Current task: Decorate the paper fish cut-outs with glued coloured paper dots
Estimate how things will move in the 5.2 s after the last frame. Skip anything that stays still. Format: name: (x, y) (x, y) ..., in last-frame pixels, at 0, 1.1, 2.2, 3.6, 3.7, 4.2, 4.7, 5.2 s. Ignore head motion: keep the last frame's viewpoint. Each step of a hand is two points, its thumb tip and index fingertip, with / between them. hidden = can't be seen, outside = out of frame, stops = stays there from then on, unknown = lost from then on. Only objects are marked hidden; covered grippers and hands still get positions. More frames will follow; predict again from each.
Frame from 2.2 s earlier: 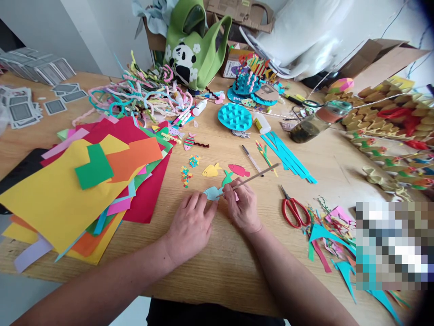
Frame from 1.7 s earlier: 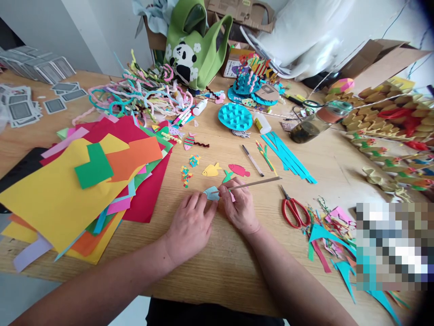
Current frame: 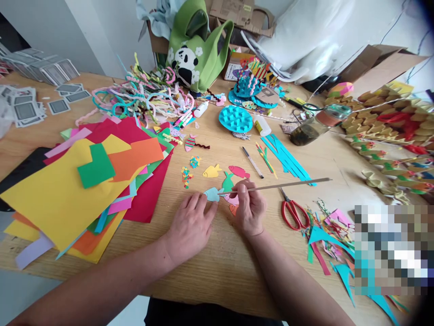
thin wooden stick: (274, 187) (250, 170) (207, 155) (242, 182) (242, 182) (237, 182) stops
right hand: (241, 186)/(233, 192) (242, 167)/(237, 176) (194, 166)/(195, 173) (221, 186)/(218, 194) stops

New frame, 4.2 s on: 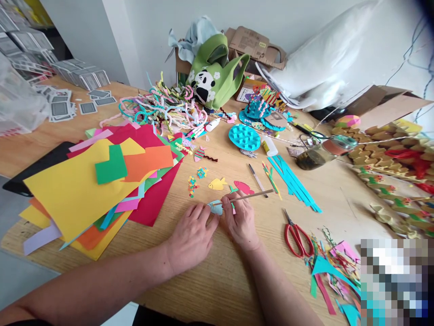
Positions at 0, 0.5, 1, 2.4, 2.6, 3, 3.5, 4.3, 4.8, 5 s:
thin wooden stick: (243, 197) (241, 197) (242, 197) (246, 192) (249, 191) (251, 192) (263, 194) (269, 195) (266, 184) (245, 177)
left hand: (211, 233)/(216, 220) (210, 231)/(216, 221) (208, 223)/(214, 213) (202, 217)/(213, 207) (202, 217)/(212, 207) (202, 215)/(213, 206) (206, 221)/(212, 220) (227, 246)/(214, 241) (225, 254)/(231, 223) (224, 252)/(229, 224)
right hand: (225, 199)/(221, 207) (224, 199)/(220, 206) (224, 199)/(221, 206) (228, 195)/(225, 202) (229, 194)/(226, 201) (230, 194)/(226, 201) (236, 194)/(231, 200) (242, 191)/(235, 196) (238, 183)/(233, 188) (220, 180)/(217, 187)

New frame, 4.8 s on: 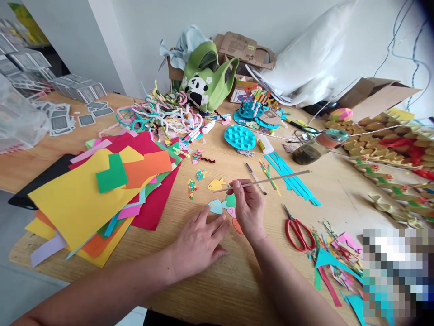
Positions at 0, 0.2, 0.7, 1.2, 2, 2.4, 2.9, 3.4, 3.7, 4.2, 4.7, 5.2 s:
thin wooden stick: (261, 181) (240, 176) (212, 181) (236, 179) (240, 195) stops
left hand: (227, 253)/(231, 222) (226, 251)/(229, 223) (228, 252)/(227, 223) (226, 253)/(228, 223) (225, 253)/(229, 223) (226, 253)/(229, 223) (225, 253)/(228, 222) (225, 252)/(228, 223) (225, 253)/(228, 222) (225, 252)/(229, 221) (225, 252)/(229, 221) (225, 249)/(220, 222)
right hand: (235, 182)/(230, 187) (217, 181)/(215, 187) (196, 190)/(196, 197) (214, 187)/(213, 193) (224, 201)/(222, 209) stops

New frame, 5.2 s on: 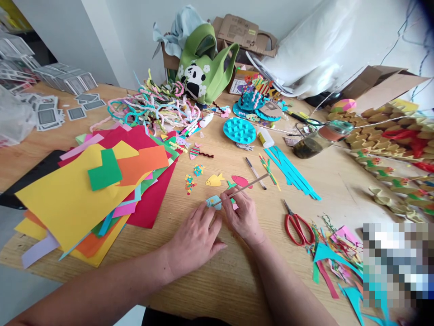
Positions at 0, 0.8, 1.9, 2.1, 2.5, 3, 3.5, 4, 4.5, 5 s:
thin wooden stick: (240, 190) (244, 188) (256, 187) (260, 186) (263, 179) (250, 156) (223, 158) (218, 163) stops
left hand: (224, 246)/(219, 219) (223, 242)/(214, 221) (224, 240)/(220, 211) (224, 241)/(221, 211) (225, 243)/(219, 217) (224, 241)/(220, 210) (224, 241)/(220, 213) stops
right hand: (222, 196)/(223, 203) (225, 193)/(223, 201) (233, 190)/(229, 197) (235, 189)/(231, 197) (236, 182)/(231, 189) (232, 156)/(228, 164) (203, 170)/(204, 178) stops

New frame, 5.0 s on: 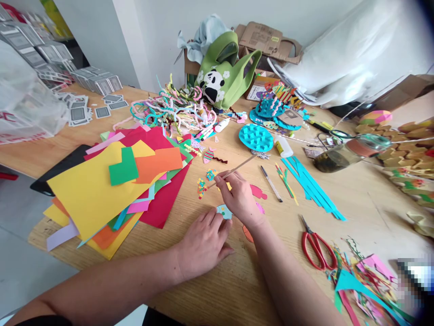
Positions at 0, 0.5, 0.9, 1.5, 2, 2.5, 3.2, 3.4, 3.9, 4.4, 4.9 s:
thin wooden stick: (232, 171) (280, 200) (264, 202) (261, 203) (261, 203) (263, 202) (266, 200) (267, 200) (282, 200) (286, 200) (280, 194)
right hand: (217, 178)/(216, 186) (249, 199)/(244, 206) (243, 203)/(240, 211) (241, 204)/(238, 211) (241, 204)/(239, 211) (242, 203)/(240, 211) (243, 201)/(242, 210) (243, 202)/(242, 209) (250, 200)/(246, 208) (254, 198)/(248, 205) (247, 196)/(244, 201)

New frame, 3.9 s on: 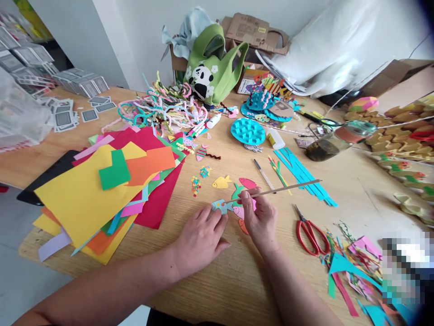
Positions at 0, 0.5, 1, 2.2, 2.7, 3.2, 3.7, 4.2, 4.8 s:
thin wooden stick: (274, 191) (278, 191) (272, 186) (217, 177) (233, 170) (274, 204) (263, 206) (260, 206) (263, 202)
right hand: (243, 194)/(240, 202) (247, 192)/(242, 199) (240, 190)/(237, 195) (201, 184)/(202, 193) (211, 177)/(211, 188) (247, 203)/(242, 211) (240, 205)/(238, 214) stops

